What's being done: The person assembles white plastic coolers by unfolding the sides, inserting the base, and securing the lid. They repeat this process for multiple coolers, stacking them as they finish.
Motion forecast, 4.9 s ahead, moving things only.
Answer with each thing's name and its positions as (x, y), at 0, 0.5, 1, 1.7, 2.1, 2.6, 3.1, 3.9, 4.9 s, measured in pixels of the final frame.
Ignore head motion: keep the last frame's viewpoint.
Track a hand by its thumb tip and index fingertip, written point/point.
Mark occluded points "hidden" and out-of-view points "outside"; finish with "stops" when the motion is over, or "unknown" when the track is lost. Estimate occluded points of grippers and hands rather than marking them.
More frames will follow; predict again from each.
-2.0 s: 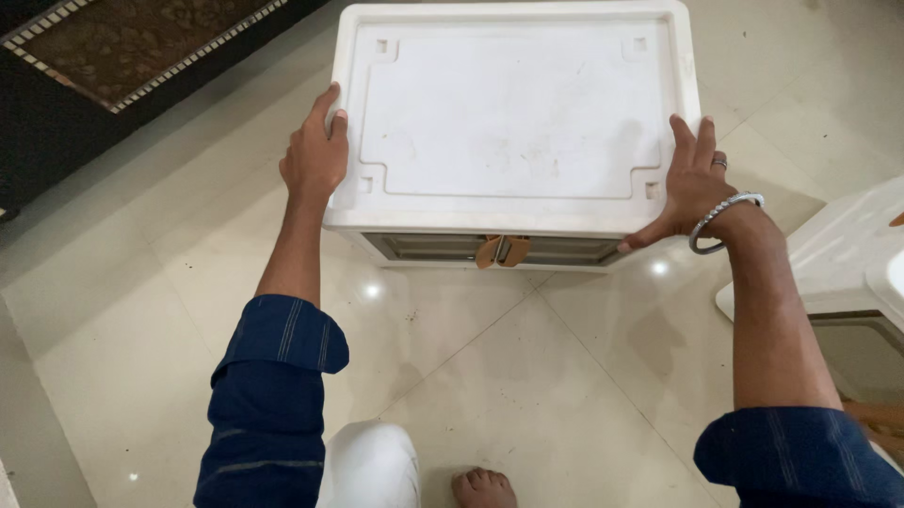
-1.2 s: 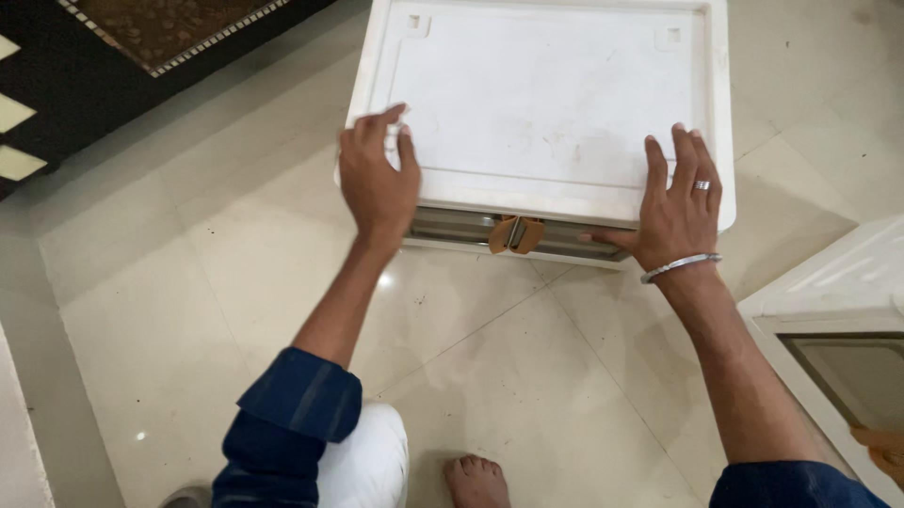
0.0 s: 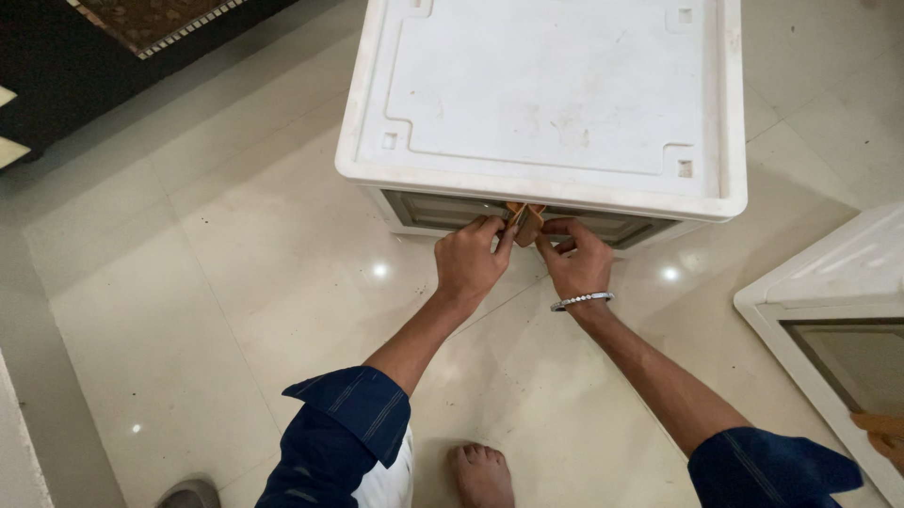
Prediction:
white plastic storage box with brown door handles: (542, 110) (545, 106) (552, 106) (549, 106) (550, 108) (556, 111) (558, 110) (546, 112) (562, 118)
left hand: (512, 229)/(501, 233) (511, 240)/(500, 239) (491, 232)/(495, 232) (489, 218)/(494, 220) (499, 223)/(502, 223) (519, 233)/(517, 239) (516, 231)/(515, 234) (499, 225)/(479, 230) (394, 166)/(369, 169)
right hand: (537, 235)/(546, 227) (531, 247)/(540, 241) (544, 257)/(551, 253) (542, 235)/(547, 230) (542, 234)/(546, 228) (534, 239)/(540, 235) (551, 231)/(554, 227) (546, 229)/(560, 232) (750, 209)/(729, 202)

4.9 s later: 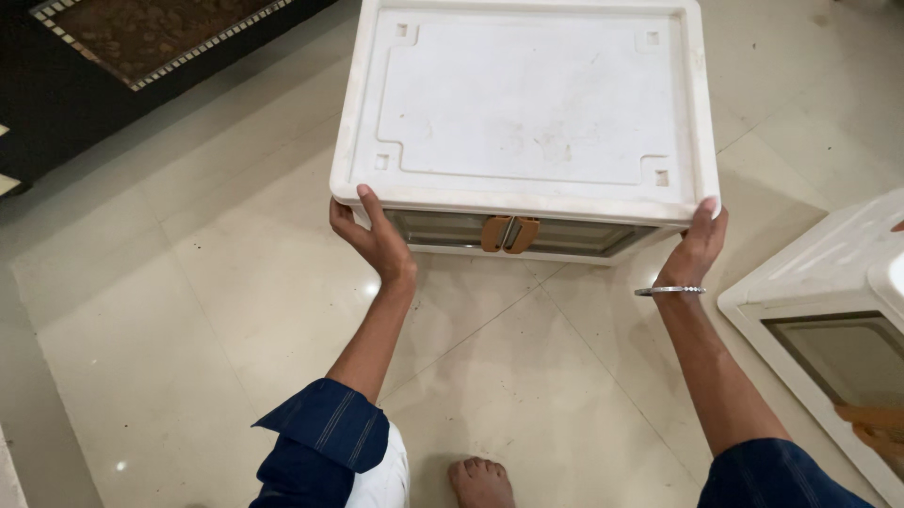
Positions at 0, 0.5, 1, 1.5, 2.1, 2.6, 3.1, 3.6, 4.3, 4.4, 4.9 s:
white plastic storage box with brown door handles: (523, 127) (576, 118) (682, 104) (692, 102) (714, 102) (729, 101) (729, 103) (732, 104) (779, 76) (793, 70) (793, 70)
left hand: (360, 188)/(338, 191) (437, 154)/(383, 144) (542, 86)/(488, 69) (559, 62)/(504, 47) (580, 52)/(528, 31) (595, 38)/(556, 32) (594, 33)/(569, 46) (601, 26)/(572, 54) (624, 36)/(593, 23) (634, 41)/(620, 20) outside
right hand: (713, 202)/(694, 196) (747, 219)/(742, 220) (827, 229)/(792, 263) (814, 227)/(801, 229) (840, 233)/(810, 262) (851, 231)/(807, 263) (848, 226)/(791, 258) (863, 219)/(787, 234) (888, 217)/(801, 204) (897, 219)/(813, 193) outside

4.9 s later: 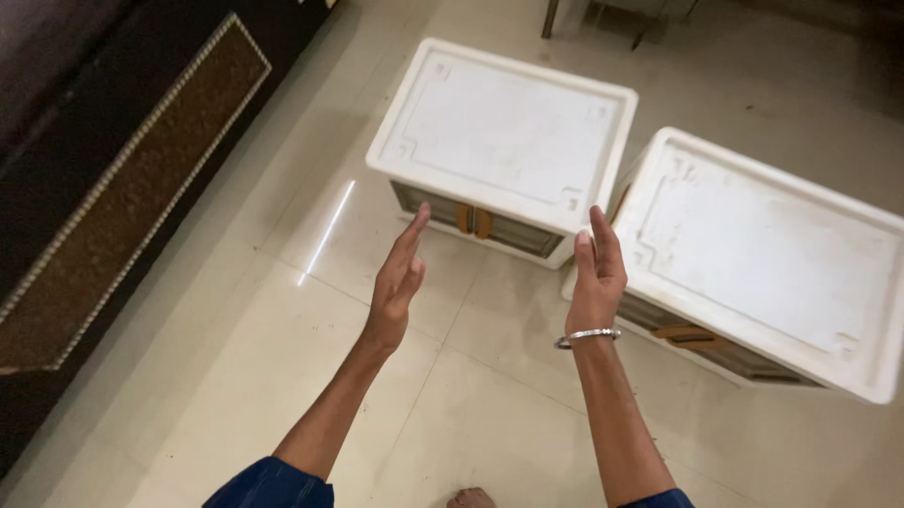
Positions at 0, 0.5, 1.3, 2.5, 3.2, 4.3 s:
left hand: (420, 252)/(422, 202) (770, 184)/(722, 87) unknown
right hand: (583, 233)/(595, 209) outside unknown

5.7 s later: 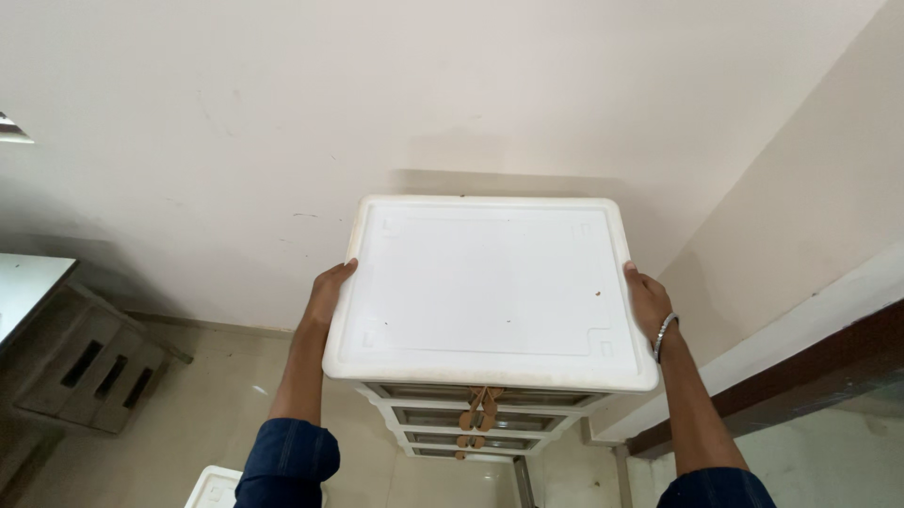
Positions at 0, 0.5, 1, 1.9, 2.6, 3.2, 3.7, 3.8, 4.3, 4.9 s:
white plastic storage box with brown door handles: (489, 299) (438, 306) (273, 427) outside outside outside outside outside outside outside
left hand: (358, 261)/(362, 267) (275, 280)/(283, 284) (53, 459)/(82, 446) outside unknown
right hand: (630, 264)/(622, 282) (595, 240)/(584, 260) (447, 282)/(448, 298) (135, 507)/outside outside outside outside outside outside outside

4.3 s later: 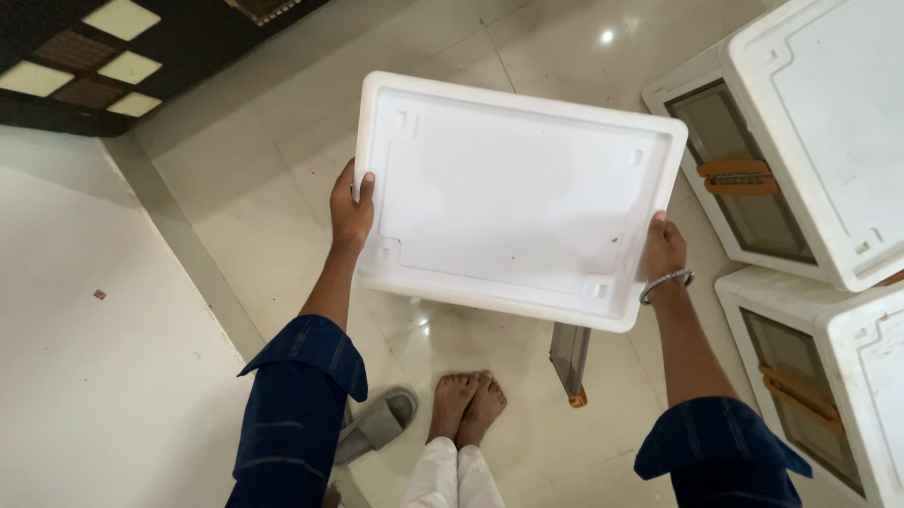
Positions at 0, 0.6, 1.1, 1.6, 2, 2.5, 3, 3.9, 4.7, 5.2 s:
white plastic storage box with brown door handles: (513, 202) (487, 212) (477, 210) (486, 207) (483, 215) (475, 217) (468, 216) (471, 227) (490, 229) (484, 242)
left hand: (370, 174)/(361, 158) (359, 181)/(351, 168) (355, 187)/(348, 173) (358, 182)/(351, 168) (359, 186)/(350, 175) (354, 190)/(345, 180) (347, 192)/(342, 183) (345, 198)/(333, 189) (363, 233)/(352, 214) (358, 230)/(352, 210)
right hand: (659, 214)/(641, 228) (623, 206)/(614, 225) (612, 203)/(602, 219) (624, 192)/(614, 209) (613, 204)/(627, 199) (576, 238)/(625, 218) (571, 254)/(615, 236) (556, 298)/(604, 273) (597, 291)/(610, 296) (601, 313)/(608, 311)

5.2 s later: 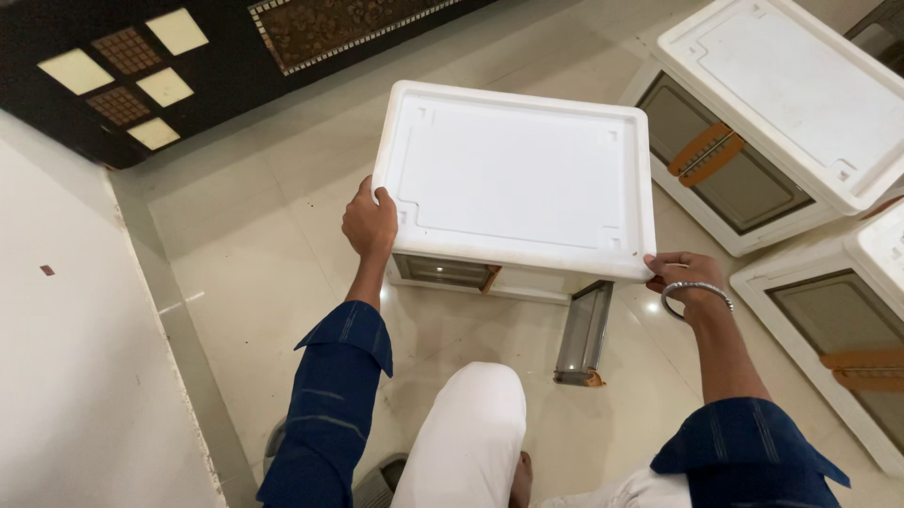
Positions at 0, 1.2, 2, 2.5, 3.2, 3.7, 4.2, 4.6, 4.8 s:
left hand: (377, 191)/(370, 179) (392, 217)/(369, 224) (383, 217)/(362, 219) (379, 210)/(362, 205) (377, 193)/(362, 204) (371, 181)/(364, 188) (369, 184)/(358, 182) (374, 193)/(367, 198) (379, 185)/(358, 208)
right hand: (648, 260)/(653, 264) (641, 260)/(648, 270) (634, 256)/(646, 256) (643, 254)/(653, 255) (643, 231)/(651, 249) (653, 222)/(652, 232) (642, 238)/(651, 246) (639, 228)/(646, 243) (638, 224)/(649, 245)

